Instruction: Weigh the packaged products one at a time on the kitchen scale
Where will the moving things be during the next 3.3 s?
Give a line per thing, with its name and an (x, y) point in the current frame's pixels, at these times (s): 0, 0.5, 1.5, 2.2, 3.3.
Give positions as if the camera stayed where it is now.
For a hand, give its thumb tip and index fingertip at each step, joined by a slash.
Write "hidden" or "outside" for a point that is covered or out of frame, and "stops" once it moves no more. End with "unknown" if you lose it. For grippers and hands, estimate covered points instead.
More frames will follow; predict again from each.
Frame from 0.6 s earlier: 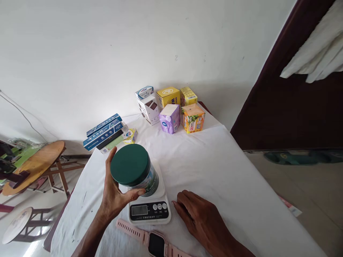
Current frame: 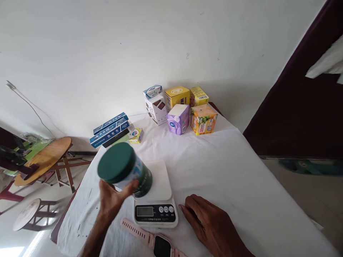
green lidded jar: (125, 170) (109, 146) (115, 140) stops
purple tissue pack: (178, 119) (178, 119) (178, 119) (157, 142) (114, 173)
left hand: (137, 178)/(124, 167) (118, 148)/(101, 142) (179, 124)/(159, 107) (159, 147)/(147, 134) (114, 177)/(104, 173)

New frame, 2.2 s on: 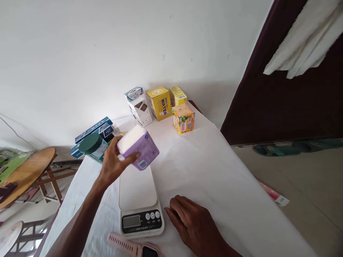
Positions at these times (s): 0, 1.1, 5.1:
purple tissue pack: (138, 147) (96, 185) (80, 168)
white and blue soap box: (135, 94) (135, 94) (120, 138)
left hand: (139, 153)/(127, 140) (94, 191)/(85, 187) (120, 145)/(111, 133)

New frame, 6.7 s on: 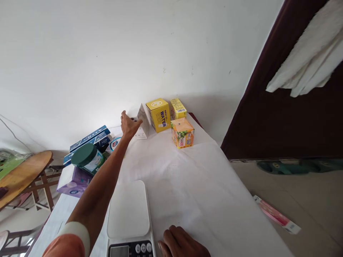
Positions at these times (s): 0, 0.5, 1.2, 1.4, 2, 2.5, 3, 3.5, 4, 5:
white carton with brown picture: (139, 123) (142, 140) (110, 183) (106, 194) (108, 194) (58, 208) (75, 195) (70, 194) stops
orange tissue pack: (183, 133) (183, 133) (183, 133) (183, 133) (183, 133) (183, 133) (183, 133) (183, 133) (183, 132) (115, 203)
left hand: (141, 121)/(126, 111) (143, 145)/(124, 128) (105, 190)/(94, 169) (101, 205)/(89, 179) (101, 214)/(90, 187) (58, 221)/(40, 212) (73, 207)/(57, 202) (104, 194)/(60, 177) (190, 140)/(179, 118) (120, 220)/(105, 187)

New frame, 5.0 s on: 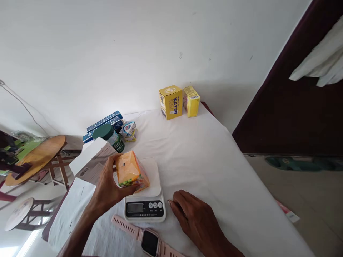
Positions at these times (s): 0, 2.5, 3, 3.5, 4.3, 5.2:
orange tissue pack: (131, 172) (77, 181) stops
yellow WATER box: (171, 101) (171, 101) (171, 100) (160, 111) (131, 162) (54, 213)
left hand: (138, 181)/(125, 157) (164, 116)/(143, 101) (178, 101)/(165, 89) (162, 117)/(147, 102) (135, 179)/(114, 146) (62, 229)/(28, 216)

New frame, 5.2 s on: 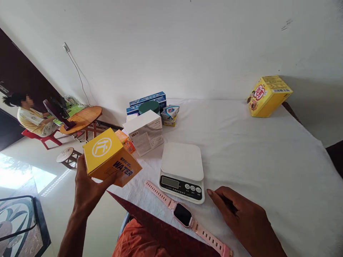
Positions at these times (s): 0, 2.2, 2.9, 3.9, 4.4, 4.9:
yellow WATER box: (111, 158) (123, 154) stops
slim yellow snack box: (268, 96) (262, 103) (201, 151) (190, 149) (164, 149) (156, 160)
left hand: (117, 171)/(94, 152) (176, 173)/(159, 152) (180, 164)/(168, 151) (212, 180)/(177, 143) (167, 183)/(152, 157) (154, 192)/(143, 168)
right hand: (210, 193)/(220, 207) (260, 104)/(267, 106) (203, 161)/(211, 151) (223, 178)/(211, 152) (160, 190)/(172, 153) (156, 190)/(163, 165)

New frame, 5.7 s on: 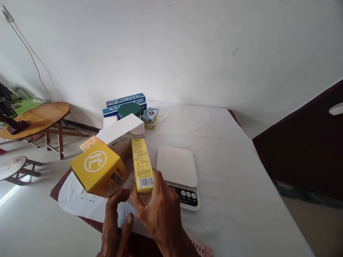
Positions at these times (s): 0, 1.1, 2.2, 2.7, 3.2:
slim yellow snack box: (143, 166) (215, 149) (192, 149) stops
left hand: (127, 211)/(123, 193) (172, 195)/(164, 156) (154, 164)/(150, 149) (185, 205)/(187, 185) (187, 207)/(186, 185)
right hand: (137, 185)/(145, 173) (224, 164)/(228, 155) (209, 160)/(212, 143) (205, 160)/(207, 146) (205, 159)/(207, 147)

